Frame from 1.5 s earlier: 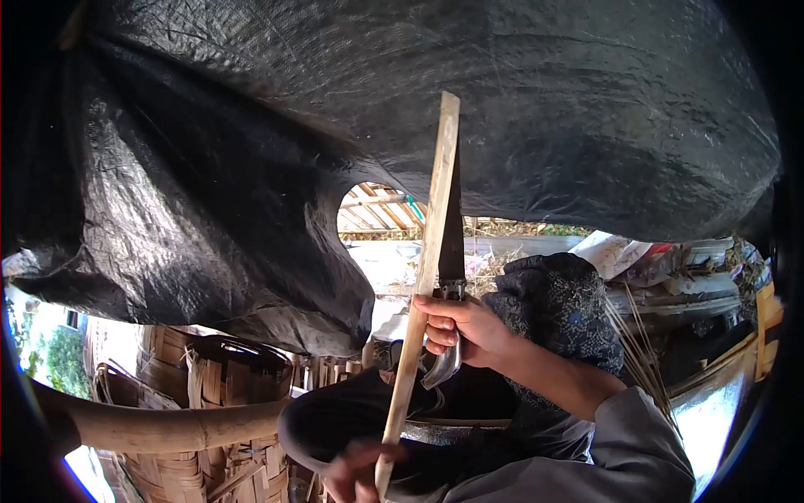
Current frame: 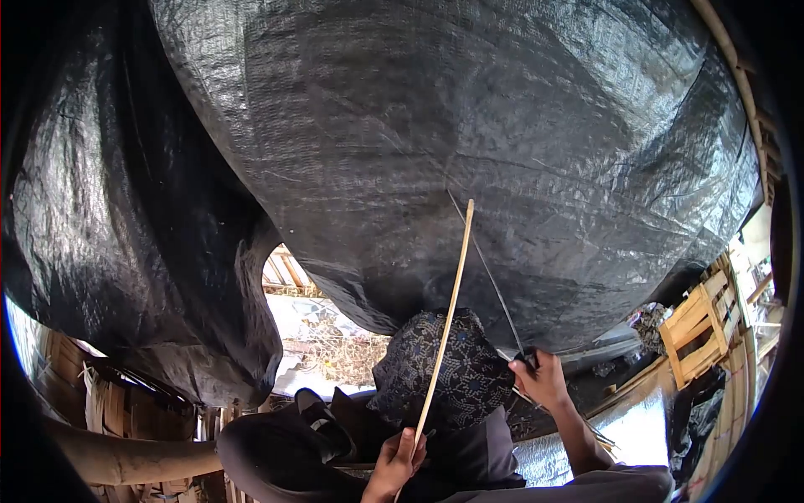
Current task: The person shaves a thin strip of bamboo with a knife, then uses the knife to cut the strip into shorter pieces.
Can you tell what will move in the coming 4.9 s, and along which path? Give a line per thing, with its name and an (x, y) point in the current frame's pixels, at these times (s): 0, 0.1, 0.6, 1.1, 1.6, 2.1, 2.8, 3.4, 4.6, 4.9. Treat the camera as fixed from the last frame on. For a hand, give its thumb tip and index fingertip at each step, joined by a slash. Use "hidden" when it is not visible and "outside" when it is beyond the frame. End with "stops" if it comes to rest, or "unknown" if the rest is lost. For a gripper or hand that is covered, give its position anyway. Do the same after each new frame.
long bamboo strip: (442, 346) (441, 342) (433, 353) (437, 357) (440, 371) (433, 379) (427, 396) (434, 399) (431, 398) (485, 412)
long machete knife: (496, 289) (494, 278) (499, 240) (397, 369) (426, 358) (459, 278) (435, 368) (437, 360) (451, 339) (494, 341)
left hand: (389, 426)/(411, 444) (407, 421)/(422, 447) (393, 418)/(410, 433) (417, 405)/(427, 430) (415, 424)/(423, 449) (412, 436)/(423, 459) (408, 447)/(419, 466) (412, 453)/(418, 477) (406, 450)/(415, 471) (452, 460)/(455, 481)
right hand: (510, 363)/(522, 371) (510, 347)/(524, 357) (501, 327)/(506, 340) (479, 352)/(482, 334) (500, 338)/(501, 327) (507, 331)/(508, 318) (504, 362)/(502, 349) (512, 368)/(507, 354) (528, 350)/(523, 335) (534, 357)/(534, 345)

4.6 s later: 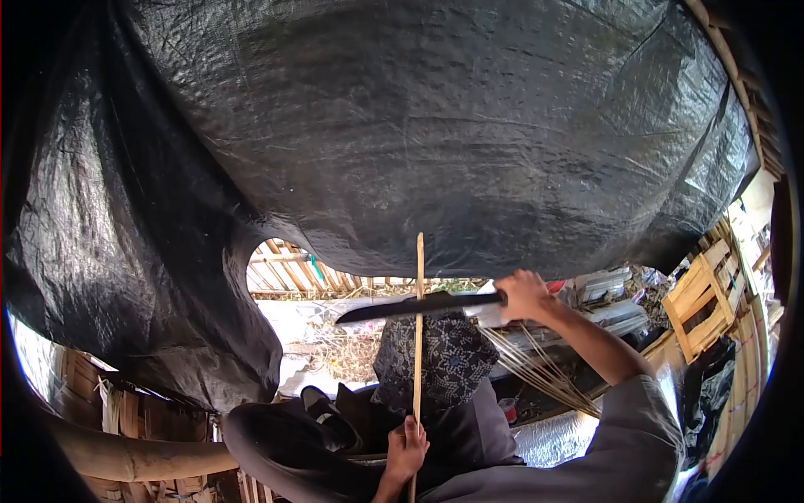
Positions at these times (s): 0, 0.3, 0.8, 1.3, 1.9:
long bamboo strip: (418, 362) (471, 369) (429, 366) (418, 357) (419, 351)
long machete knife: (430, 306) (476, 306) (536, 273) (523, 244) (393, 370)
left hand: (401, 415)/(414, 438) (446, 420)/(453, 443) (418, 417)/(438, 424) (410, 393)/(428, 408) (408, 367)/(422, 390)
right hand: (505, 306)/(499, 293) (517, 317)/(516, 306) (539, 320)/(525, 338) (543, 272)/(525, 311) (448, 373)/(469, 347)

